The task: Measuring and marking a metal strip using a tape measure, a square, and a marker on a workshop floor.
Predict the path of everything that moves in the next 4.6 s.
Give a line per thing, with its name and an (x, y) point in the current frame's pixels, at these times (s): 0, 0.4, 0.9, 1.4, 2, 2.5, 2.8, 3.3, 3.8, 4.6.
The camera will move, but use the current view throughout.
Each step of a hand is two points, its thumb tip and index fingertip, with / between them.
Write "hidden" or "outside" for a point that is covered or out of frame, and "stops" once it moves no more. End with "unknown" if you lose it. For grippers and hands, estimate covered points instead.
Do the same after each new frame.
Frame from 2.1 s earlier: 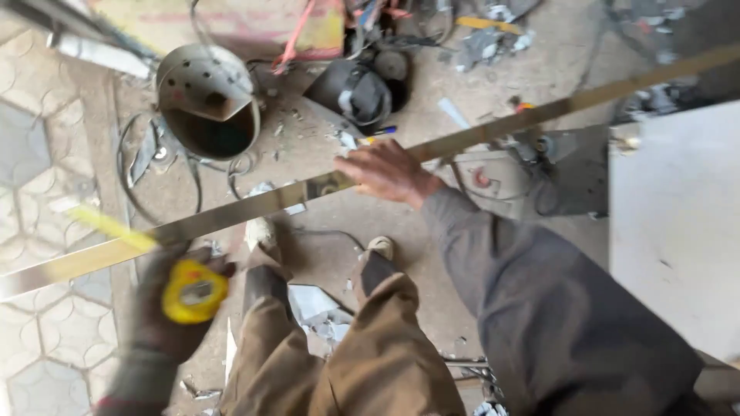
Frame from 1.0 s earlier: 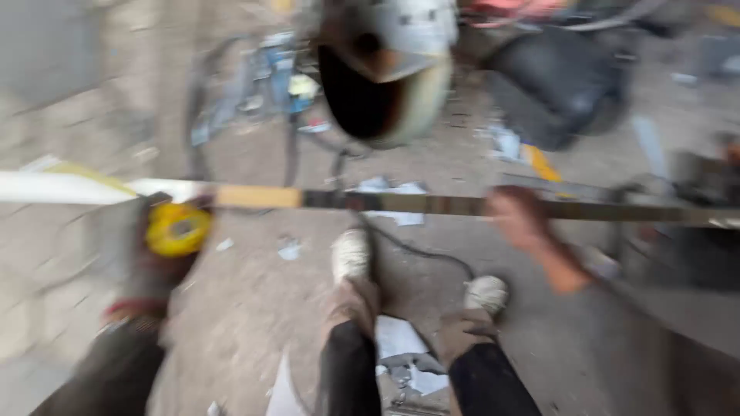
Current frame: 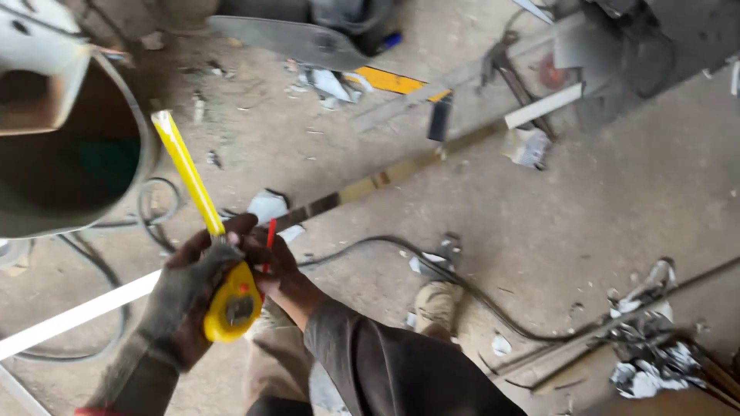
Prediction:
long shiny metal bar: (277, 224) (525, 0) stops
yellow tape measure: (234, 305) (546, 185) outside (559, 39) (522, 82) (537, 69) (552, 71) (567, 43) (560, 47) (565, 60)
angle grinder with cord: (619, 23) (619, 23) (619, 23) (619, 23) (619, 23) outside outside (590, 197) (643, 158) (643, 158)
thin flat metal strip: (462, 76) (462, 76) (462, 76) (462, 76) (462, 76) (462, 76) (462, 76) (462, 76) (462, 76) (526, 53)
small square tube offcut: (450, 247) (525, 251) (634, 114) (575, 79) outside stops
left hand: (238, 246)/(254, 227) (581, 88)/(575, 99) outside outside (548, 28)/(536, 35) (566, 26)/(557, 35) (586, 32)/(573, 42) outside/(594, 9) outside/(587, 11) (606, 14)/(595, 25)
right hand: (238, 249)/(227, 265) (459, 280)/(460, 281) (612, 137)/(599, 138) (560, 86)/(557, 104) (530, 8)/(535, 7) (614, 25)/(637, 1) (614, 39)/(627, 17) (585, 206)/(589, 187) (575, 58)/(581, 28) (540, 55)/(540, 38)

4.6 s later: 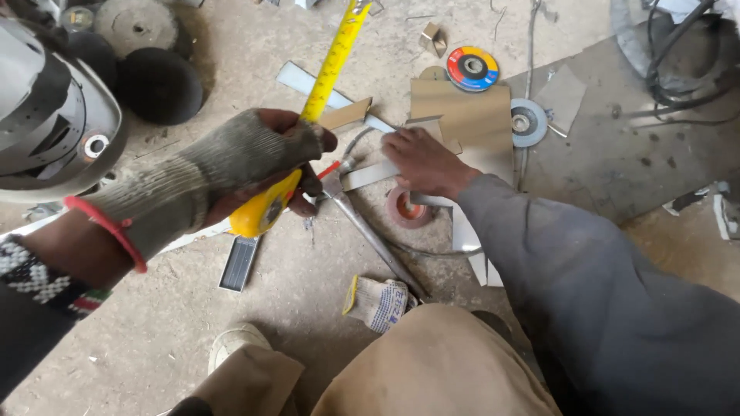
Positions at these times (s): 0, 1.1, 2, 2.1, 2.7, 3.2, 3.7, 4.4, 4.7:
yellow tape measure: (266, 208) (288, 181) (305, 181) (313, 172) (337, 165) (254, 193) (262, 201) (263, 196) (254, 192)
thin flat metal strip: (358, 178) (645, 141) (685, 124) stops
shiny notched metal sheet: (468, 133) (468, 133) (570, 127) (650, 127) outside stops
blue-grey flap disc: (524, 122) (524, 122) (524, 122) (524, 122) (524, 122) (580, 126) (635, 138) stops
small bent metal plate: (425, 129) (425, 129) (425, 129) (425, 129) (425, 129) (425, 129) (400, 149) (385, 149) (388, 144)
left hand: (327, 139)/(335, 154) (351, 107)/(362, 124) (372, 107)/(380, 124) (373, 109)/(381, 122) (398, 100)/(409, 116) (316, 116)/(330, 137) (323, 127)/(333, 143) (323, 122)/(336, 135) (310, 121)/(321, 137)
right hand: (396, 181)/(391, 160) (633, 208)/(642, 200) (556, 175)/(554, 172) (584, 205)/(583, 198) (631, 199)/(633, 196) (562, 139)/(590, 138) (391, 136)/(392, 118) (393, 123)/(389, 123) (388, 131)/(401, 129)

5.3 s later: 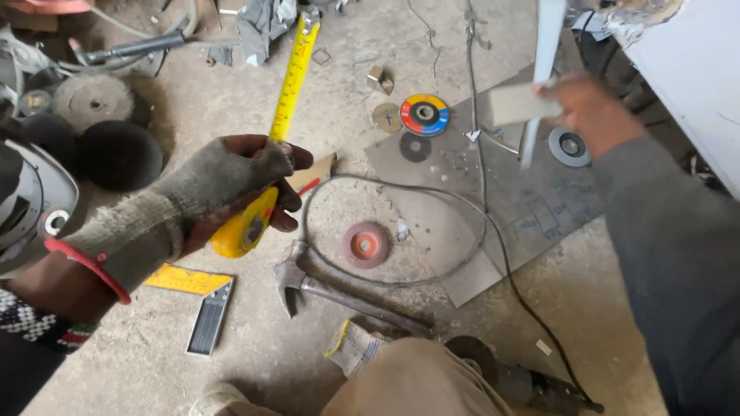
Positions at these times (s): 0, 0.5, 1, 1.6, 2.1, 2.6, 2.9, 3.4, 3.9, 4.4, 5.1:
long shiny metal bar: (312, 173) (312, 173) (312, 173) (312, 173) (312, 173) (245, 211) (211, 230) (162, 257) (222, 221) (251, 200) (225, 207)
yellow tape measure: (246, 226) (269, 226) (248, 241) (225, 233) (216, 252) (319, 239) (277, 249) (91, 350) (164, 300) (191, 283) (224, 283)
red, blue and yellow disc: (424, 114) (427, 114) (328, 88) stops
small bent metal plate: (520, 104) (373, 38) stops
tapered pale blue metal offcut: (543, 64) (418, 40) stops
red polishing wheel: (365, 245) (365, 245) (365, 254) (617, 257) stops
left hand: (293, 149)/(309, 165) (316, 151)/(329, 168) (294, 166)/(309, 180) (283, 180)/(282, 180) (269, 187)/(275, 192) (382, 190)/(381, 206) (332, 200)/(334, 209) (157, 273)/(164, 280) (211, 236)/(216, 228) (237, 223)/(245, 217) (268, 226)/(270, 222)
right hand: (529, 84)/(542, 84) (416, 112)/(428, 111) (370, 253)/(358, 226) (392, 203)/(388, 184) (480, 293)/(456, 282) outside/(657, 406) (447, 291)/(434, 273) (251, 233)/(231, 198) (279, 200)/(282, 192) (295, 190)/(278, 184) (293, 161)/(290, 163)

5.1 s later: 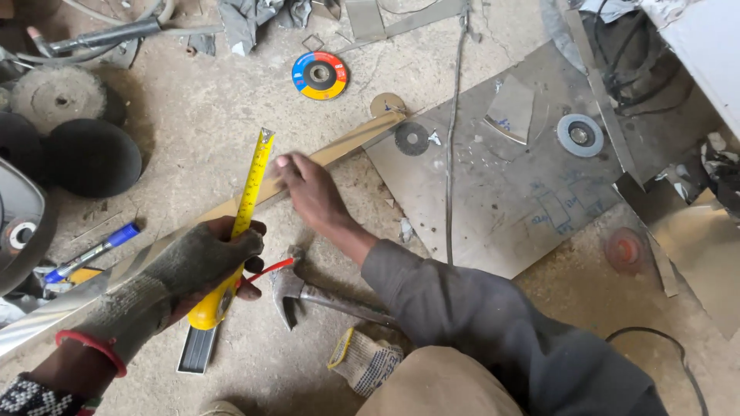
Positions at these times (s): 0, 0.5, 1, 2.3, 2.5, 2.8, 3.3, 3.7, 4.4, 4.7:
long shiny metal bar: (214, 217) (214, 222) (259, 214) (292, 210) stops
yellow tape measure: (216, 302) (198, 310) (187, 300) (223, 303) (211, 308) (193, 300) (91, 331) (73, 361) (84, 361) hidden
blue-capped marker: (94, 252) (94, 252) (94, 252) (94, 252) (94, 252) (94, 252) (94, 252) (94, 252) (117, 243) hidden
left hand: (263, 235)/(265, 230) (253, 253)/(263, 250) (237, 233)/(265, 243) (271, 258)/(275, 273) (259, 259)/(267, 274) (242, 250)/(250, 264) (161, 294)/(165, 297) (132, 321)/(143, 311) (141, 309)/(154, 305) (132, 307)/(140, 310)
right hand: (289, 160)/(284, 161) (308, 177)/(303, 177) (408, 140)/(397, 130) (464, 112)/(460, 114) (468, 110)/(466, 110) (465, 110)/(464, 111) (329, 203)/(311, 180) (315, 215)/(294, 202) (159, 235)/(136, 240) (91, 265)/(56, 246)

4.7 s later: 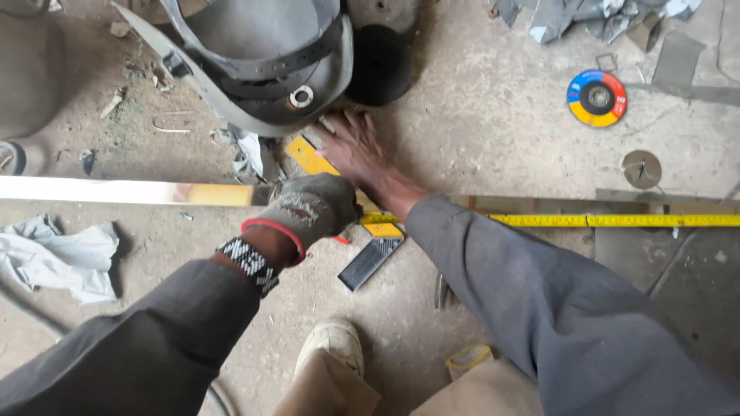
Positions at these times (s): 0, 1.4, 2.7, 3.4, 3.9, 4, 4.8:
yellow tape measure: hidden (323, 281) (323, 281) (332, 256) (460, 288) (514, 263) (489, 305)
blue-capped marker: hidden (385, 181) (362, 129) (413, 179) (468, 166) (501, 158) (720, 222)
left hand: (345, 210)/(341, 214) (378, 215)/(374, 201) (391, 145)/(391, 122) (348, 263)/(319, 217) (468, 258)/(452, 196) (511, 271)/(497, 237) (514, 287)/(511, 298)
right hand: (314, 153)/(306, 123) (396, 208)/(400, 206) (408, 196)/(405, 182) (402, 244)/(397, 229) (456, 228)/(453, 216) (504, 221)/(503, 213) (699, 241)/(695, 241)

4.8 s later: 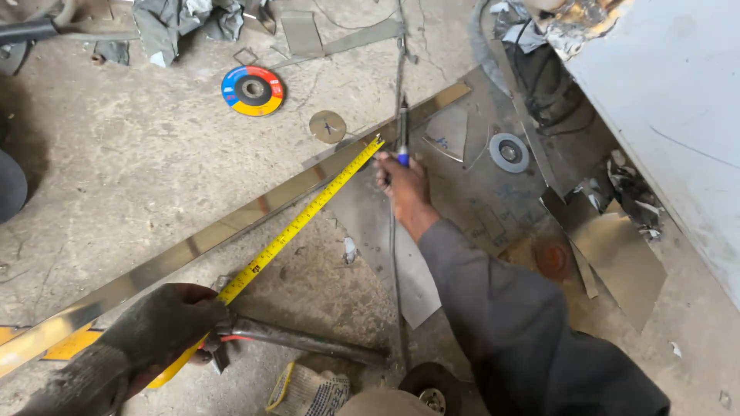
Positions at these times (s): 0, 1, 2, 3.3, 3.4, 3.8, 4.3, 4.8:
yellow tape measure: (173, 365) (140, 362) outside outside outside outside stops
blue-capped marker: (404, 133) (424, 114) (322, 150) (242, 199) (241, 204) (231, 202) stops
left hand: (232, 310)/(240, 320) (200, 298)/(208, 320) (68, 311)/(57, 338) (12, 352)/(9, 370) (13, 348)/(12, 366) (17, 333)/(23, 347) (21, 335)/(32, 342) (24, 340)/(39, 342)
right hand: (378, 162)/(378, 162) (402, 134)/(406, 140) (336, 163)/(341, 149) (204, 219)/(207, 216) (202, 223)/(207, 221) stops

